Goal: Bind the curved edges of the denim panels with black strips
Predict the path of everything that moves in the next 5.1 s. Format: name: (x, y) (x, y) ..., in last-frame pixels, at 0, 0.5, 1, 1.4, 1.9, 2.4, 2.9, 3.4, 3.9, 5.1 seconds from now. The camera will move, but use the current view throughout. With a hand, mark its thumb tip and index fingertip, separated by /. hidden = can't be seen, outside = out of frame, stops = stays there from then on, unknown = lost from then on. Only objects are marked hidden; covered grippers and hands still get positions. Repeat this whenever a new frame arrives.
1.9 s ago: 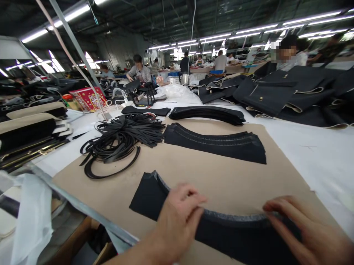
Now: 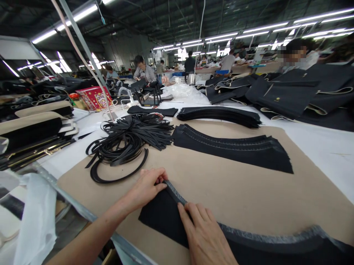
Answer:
curved dark denim panel: (222, 245) (220, 243) (222, 246) (216, 244) (215, 243) (214, 241) (217, 249) (219, 251) (219, 252) (225, 257)
left hand: (166, 187)/(167, 184) (165, 185)/(166, 182) (161, 178)/(163, 171) (163, 185)/(168, 186) (161, 183)/(167, 189) (151, 173)/(159, 174) (159, 190)/(170, 192) (165, 196)/(176, 204) (165, 203)/(180, 206) (171, 228)/(188, 221)
right hand: (188, 231)/(179, 205) (189, 223)/(179, 206) (185, 216)/(178, 210) (171, 196)/(170, 190) (177, 200)/(168, 197) (177, 204)/(167, 192) (174, 199)/(172, 197) (184, 211)/(179, 207) (188, 214)/(181, 214) (206, 229)/(202, 233)

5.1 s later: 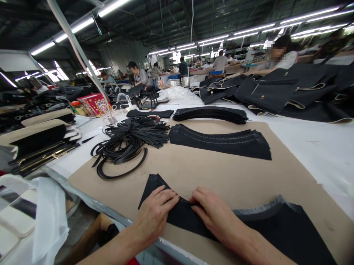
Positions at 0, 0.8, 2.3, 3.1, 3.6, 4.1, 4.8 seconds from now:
curved dark denim panel: (210, 223) (209, 225) (208, 239) (211, 243) (215, 252) stops
left hand: (168, 206)/(182, 200) (183, 214)/(200, 208) (198, 222)/(208, 216) (214, 232)/(225, 222) (214, 255)/(233, 245) (233, 248)/(252, 252) (243, 261)/(252, 253)
right hand: (197, 205)/(193, 208) (208, 213)/(206, 215) (218, 228)/(217, 229) (238, 235)/(238, 242) (246, 249)/(244, 242) (255, 254)/(256, 254) (267, 260)/outside

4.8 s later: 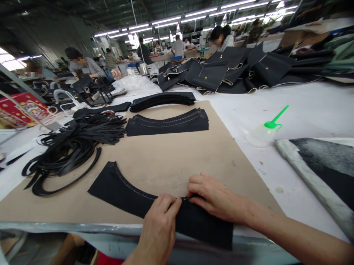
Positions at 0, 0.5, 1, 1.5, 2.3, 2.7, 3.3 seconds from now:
curved dark denim panel: (157, 212) (155, 210) (155, 211) (154, 212) (154, 210) (152, 209) (149, 208)
left hand: (175, 209)/(184, 201) (181, 205)/(186, 193) (186, 202)/(197, 202) (192, 205)/(195, 194) (198, 211)/(209, 199) (199, 206)/(210, 195) (197, 209)/(211, 195)
right hand: (192, 201)/(193, 203) (201, 198)/(192, 191) (203, 198)/(201, 198) (209, 197)/(200, 188) (217, 194)/(211, 195) (220, 193)/(213, 196) (231, 194)/(216, 195)

